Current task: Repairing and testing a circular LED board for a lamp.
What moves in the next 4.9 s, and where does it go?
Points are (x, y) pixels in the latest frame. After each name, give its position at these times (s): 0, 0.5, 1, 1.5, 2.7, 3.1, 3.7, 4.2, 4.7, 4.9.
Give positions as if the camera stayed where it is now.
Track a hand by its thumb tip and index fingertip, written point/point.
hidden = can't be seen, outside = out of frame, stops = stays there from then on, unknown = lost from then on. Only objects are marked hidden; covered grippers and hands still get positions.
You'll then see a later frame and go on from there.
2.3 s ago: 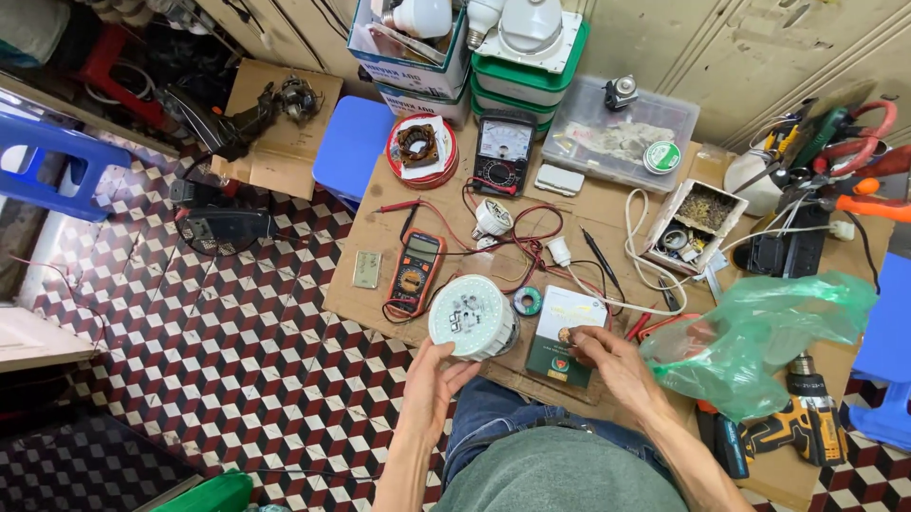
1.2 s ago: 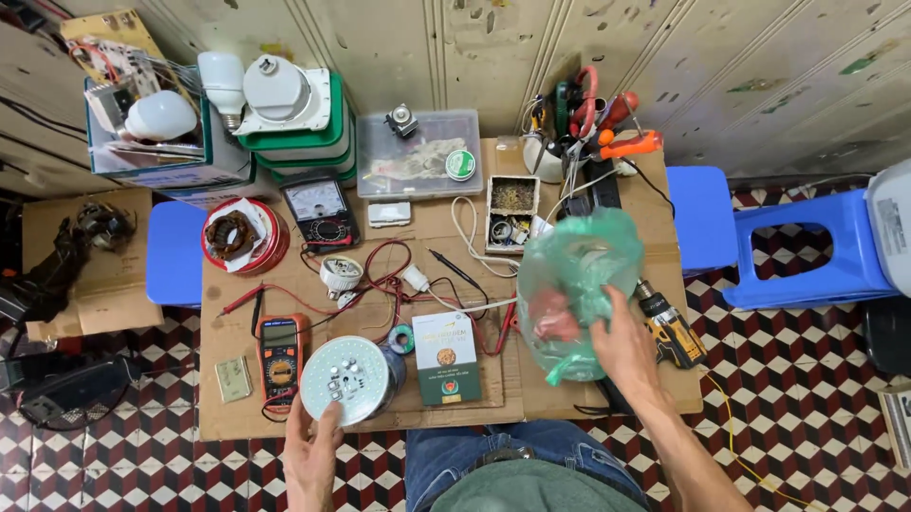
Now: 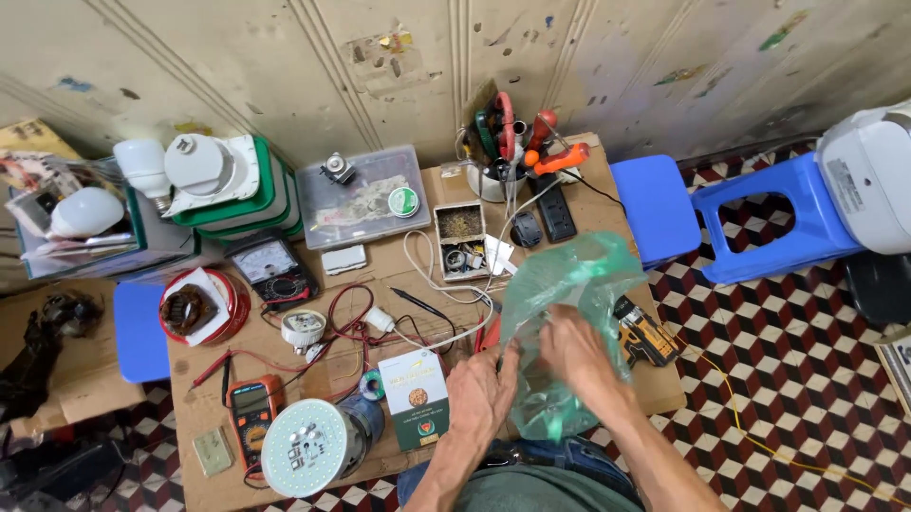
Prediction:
circular LED board lamp: (306, 447) (306, 447) (306, 447) (306, 447) (306, 447) (306, 447) (290, 467) (296, 458) (306, 460) (309, 462)
green plastic bag: (567, 327) (594, 319) (564, 240) (569, 244) (577, 303) (546, 294) (485, 312) (516, 294) (522, 277) (522, 277)
white lamp diffuser dome: hidden (615, 305) (551, 347) (481, 325) (568, 308) (537, 271) stops
left hand: (517, 345)/(510, 365) (498, 360)/(491, 344) (550, 409)/(486, 325) (497, 367)/(429, 314) (586, 325)/(546, 260) (561, 351)/(535, 312) (253, 501)/(260, 480) (269, 488)/(273, 455) (246, 485)/(273, 456) (221, 496)/(248, 473)
right hand: (552, 323)/(553, 320) (606, 341)/(608, 324) (570, 357)/(544, 338) (562, 267)/(545, 219) (614, 384)/(619, 391) (620, 349)/(623, 330) (405, 446)/(410, 412) (481, 352)/(491, 329) (406, 349)/(413, 334) (459, 307)/(461, 302)

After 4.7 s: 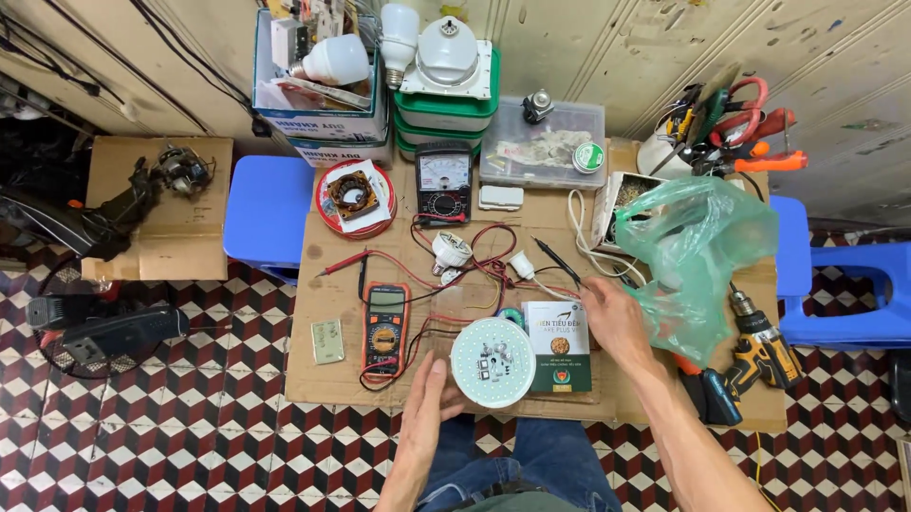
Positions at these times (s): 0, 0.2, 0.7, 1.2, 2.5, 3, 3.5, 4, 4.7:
red multimeter probe: (605, 320) (605, 320) (620, 304) hidden hidden (630, 308) (614, 294) (620, 294) (564, 250)
black multimeter probe: (557, 259) (557, 259) (557, 259) (557, 259) (557, 259) (557, 259) (574, 273) (577, 269) (526, 263)
white lamp socket with cord: (521, 266) (521, 266) (521, 266) (521, 266) (563, 251) (559, 248) (588, 240) (556, 267) (556, 267)
left hand: (437, 368)/(433, 355) (399, 373)/(400, 365) (409, 355)/(411, 350) (407, 364)/(411, 356) (444, 346)/(431, 333) (610, 312)/(589, 303) (586, 274)/(596, 274) (604, 263)/(618, 265) (546, 294)/(555, 320)
right hand: (586, 290)/(588, 281) (613, 273)/(610, 270) (606, 320)/(610, 323) (576, 298)/(595, 288) (588, 298)/(591, 295) (619, 250)/(616, 255) (635, 235)/(624, 233) (674, 248)/(667, 258) (576, 261)/(540, 263)

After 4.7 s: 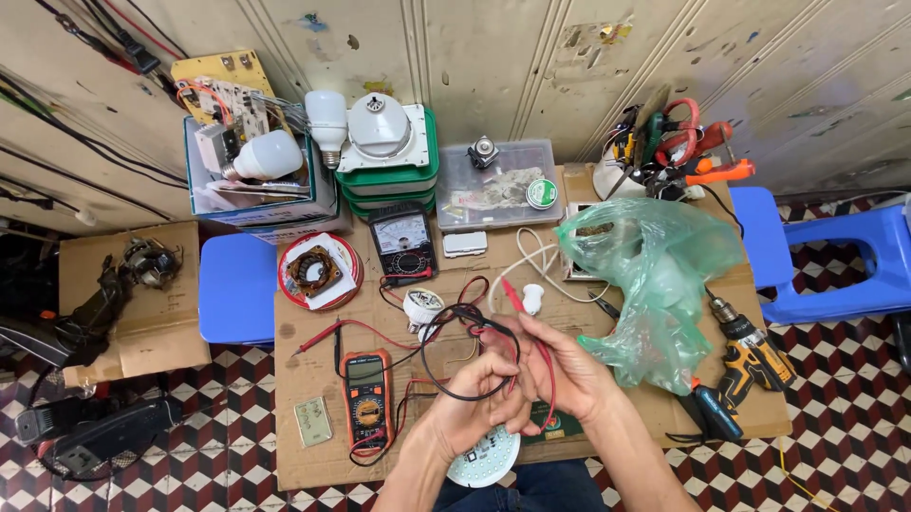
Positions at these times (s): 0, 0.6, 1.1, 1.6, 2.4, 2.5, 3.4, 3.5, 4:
circular LED board lamp: (484, 452) (484, 452) (484, 452) (484, 452) (484, 452) (484, 452) (484, 452) (484, 452) (466, 427)
red multimeter probe: (518, 306) (690, 295) (705, 382) (801, 265) (570, 452) (557, 455) (608, 426) (601, 449) (532, 511)
black multimeter probe: (484, 324) (608, 284) (565, 458) outside outside outside (410, 508) (407, 480) (377, 466)
left hand: (505, 359)/(516, 388) (560, 337)/(558, 312) (593, 426)/(612, 411) outside/(476, 486) outside outside (425, 461)/(422, 442) (436, 434)/(433, 418) (410, 427)/(417, 409)
right hand: (532, 316)/(498, 321) (665, 329)/(660, 295) (696, 423)/(691, 395) (827, 320)/(808, 342) (585, 442)/(551, 431) (572, 466)/(541, 435) (594, 431)/(588, 401) (586, 456)/(582, 423) (538, 496)/(523, 510)

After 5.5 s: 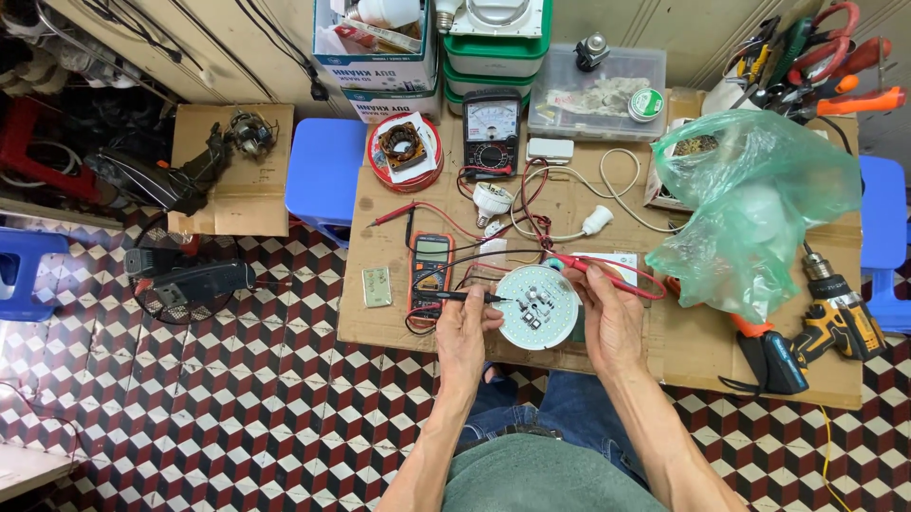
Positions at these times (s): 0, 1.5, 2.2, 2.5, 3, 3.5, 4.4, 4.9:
red multimeter probe: (584, 269) (588, 302) (575, 289) stops
black multimeter probe: (464, 296) (472, 276) (458, 302) (459, 295) (464, 292) (465, 292) (466, 292) (474, 292)
left hand: (477, 290)/(489, 295) (484, 273)/(491, 264) (477, 296)/(487, 294) (476, 291)/(486, 287) (482, 287)/(490, 283) (485, 286)/(493, 287) (488, 286)/(495, 289) (497, 285)/(498, 278)
right hand: (595, 272)/(582, 265) (591, 300)/(581, 292) (567, 286)/(557, 280) (563, 289)/(554, 282) (557, 291)/(551, 283) stops

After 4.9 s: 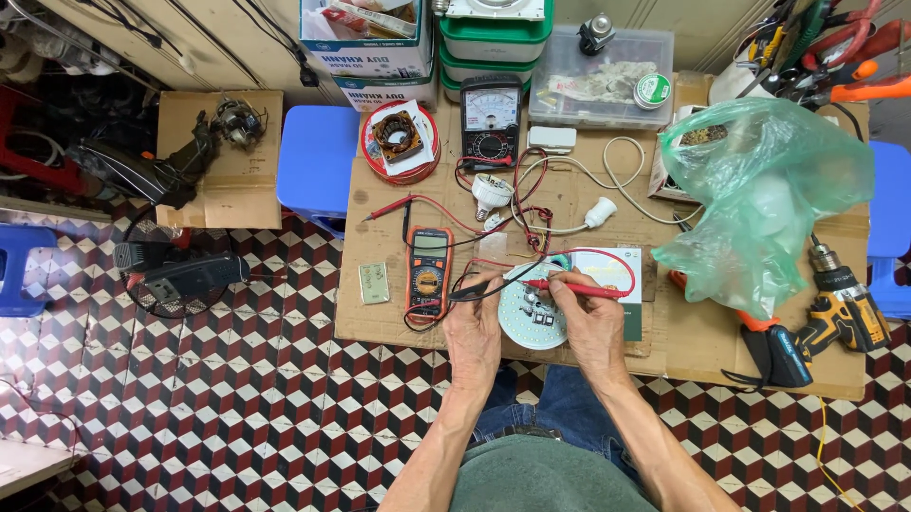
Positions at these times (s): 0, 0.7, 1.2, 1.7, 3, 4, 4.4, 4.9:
red multimeter probe: (572, 287) (588, 267) (519, 240) (530, 230) (455, 276) stops
black multimeter probe: (473, 290) (475, 242) (542, 260) (570, 233) (582, 285) stops
left hand: (497, 283)/(497, 275) (497, 260)/(489, 255) (543, 296)/(533, 274) (541, 293)/(544, 277) (494, 273)/(483, 271) stops
right hand: (555, 287)/(550, 278) (574, 266)/(564, 264) (556, 256)/(525, 249) (569, 251)/(558, 245) (554, 285)/(557, 274) stops

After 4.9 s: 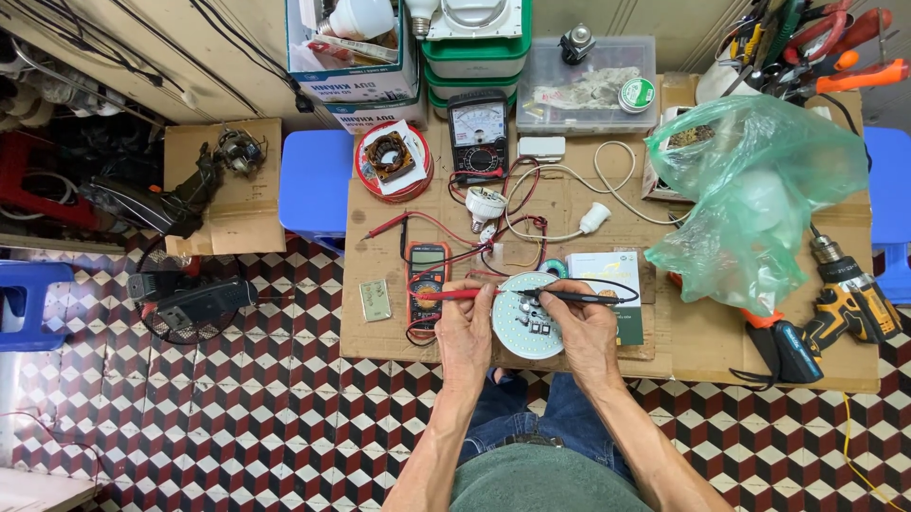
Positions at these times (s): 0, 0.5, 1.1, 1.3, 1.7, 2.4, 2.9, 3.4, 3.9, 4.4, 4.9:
red multimeter probe: (450, 294) (450, 295) (451, 295) (452, 297) (453, 314) stops

